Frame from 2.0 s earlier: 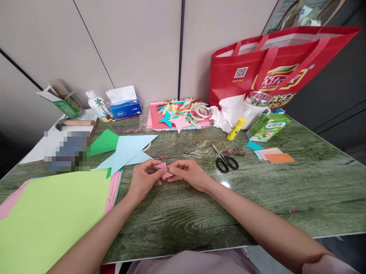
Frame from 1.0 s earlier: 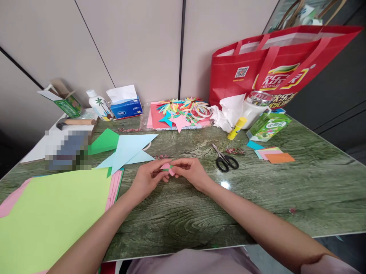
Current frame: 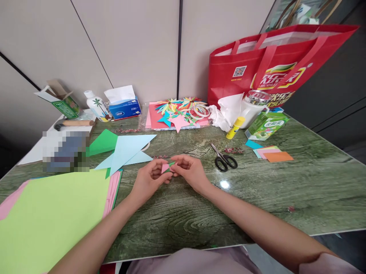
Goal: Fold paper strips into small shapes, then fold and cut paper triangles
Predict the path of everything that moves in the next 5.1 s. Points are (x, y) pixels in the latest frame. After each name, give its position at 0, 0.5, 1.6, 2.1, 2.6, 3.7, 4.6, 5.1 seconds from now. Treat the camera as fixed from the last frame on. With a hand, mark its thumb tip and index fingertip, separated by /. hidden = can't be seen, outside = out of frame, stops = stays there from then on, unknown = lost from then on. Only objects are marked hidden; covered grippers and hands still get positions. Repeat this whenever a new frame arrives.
left hand: (173, 173)/(168, 165) (170, 168)/(166, 165) (169, 174)/(168, 168) (168, 173)/(167, 169) (168, 173)/(168, 167) (162, 162)/(165, 170) (167, 168)/(166, 173) (169, 170)/(167, 176)
right hand: (171, 167)/(171, 161) (172, 167)/(170, 161) (171, 167)/(170, 161) (171, 166)/(170, 161) (171, 167)/(170, 161) (176, 168)/(170, 170) (167, 173)/(168, 164) (167, 176)/(167, 174)

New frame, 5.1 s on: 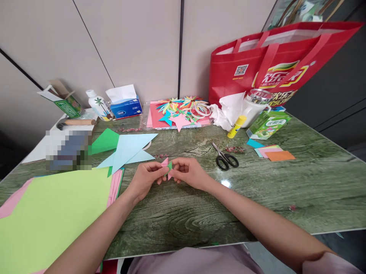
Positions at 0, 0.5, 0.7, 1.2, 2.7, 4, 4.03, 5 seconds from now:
right hand: (168, 174)/(168, 172) (168, 171)/(165, 172) (170, 168)/(167, 170) (171, 166)/(169, 165) (168, 171)/(170, 170) (170, 172)/(167, 173) (170, 173)/(167, 173) (170, 168)/(172, 170)

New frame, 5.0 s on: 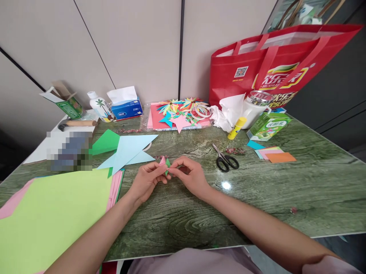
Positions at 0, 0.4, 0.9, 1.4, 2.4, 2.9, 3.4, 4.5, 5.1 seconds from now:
left hand: (169, 167)/(167, 172) (170, 169)/(169, 173) (170, 168)/(169, 172) (169, 168)/(168, 173) (170, 170)/(170, 170) (171, 174)/(172, 172) stops
right hand: (170, 170)/(172, 171) (170, 169)/(173, 167) (170, 170)/(171, 165) (171, 170)/(173, 168) (173, 174)/(168, 176) (171, 177)/(169, 181) (170, 179)/(168, 183) (169, 174)/(171, 174) (169, 173)/(173, 174)

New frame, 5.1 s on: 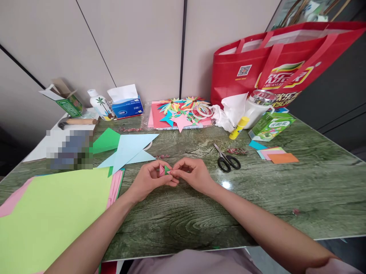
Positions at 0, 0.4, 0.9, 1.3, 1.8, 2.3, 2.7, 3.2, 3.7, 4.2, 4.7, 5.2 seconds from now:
left hand: (173, 176)/(171, 171) (172, 172)/(170, 172) (172, 172)/(171, 169) (173, 172)/(170, 165) (173, 171)/(171, 167) (170, 169)/(170, 166) (171, 170)/(173, 168) (173, 175)/(172, 163) (176, 173)/(174, 164) (175, 173)/(172, 165) stops
right hand: (171, 173)/(174, 174) (171, 175)/(172, 172) (172, 175)/(177, 173) (169, 174)/(173, 171) (170, 173)/(169, 172) (170, 173)/(174, 173) (170, 174)/(174, 172) (170, 172)/(174, 171) (172, 171)/(173, 167) (171, 170)/(172, 167) (171, 169)/(174, 167) (171, 170)/(174, 169)

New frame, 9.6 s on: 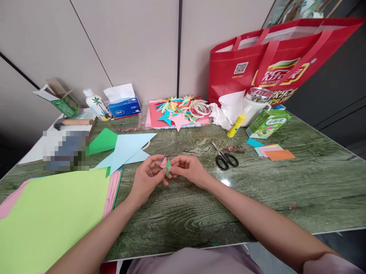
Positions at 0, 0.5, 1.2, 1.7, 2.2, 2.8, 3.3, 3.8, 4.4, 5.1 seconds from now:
left hand: (169, 170)/(165, 158) (169, 170)/(167, 159) (167, 166)/(168, 165) (174, 175)/(169, 161) (174, 176)/(169, 158) (174, 177)/(169, 162) (175, 176)/(168, 164) (170, 169)/(168, 156) (170, 168)/(168, 166) (175, 174)/(169, 175)
right hand: (169, 171)/(170, 167) (172, 164)/(167, 161) (169, 167)/(170, 168) (169, 168)/(170, 167) (168, 169)/(166, 168) (169, 169)/(168, 169) (169, 168)/(169, 169) (170, 168)/(171, 168) (169, 168)/(166, 167) (168, 171)/(169, 171)

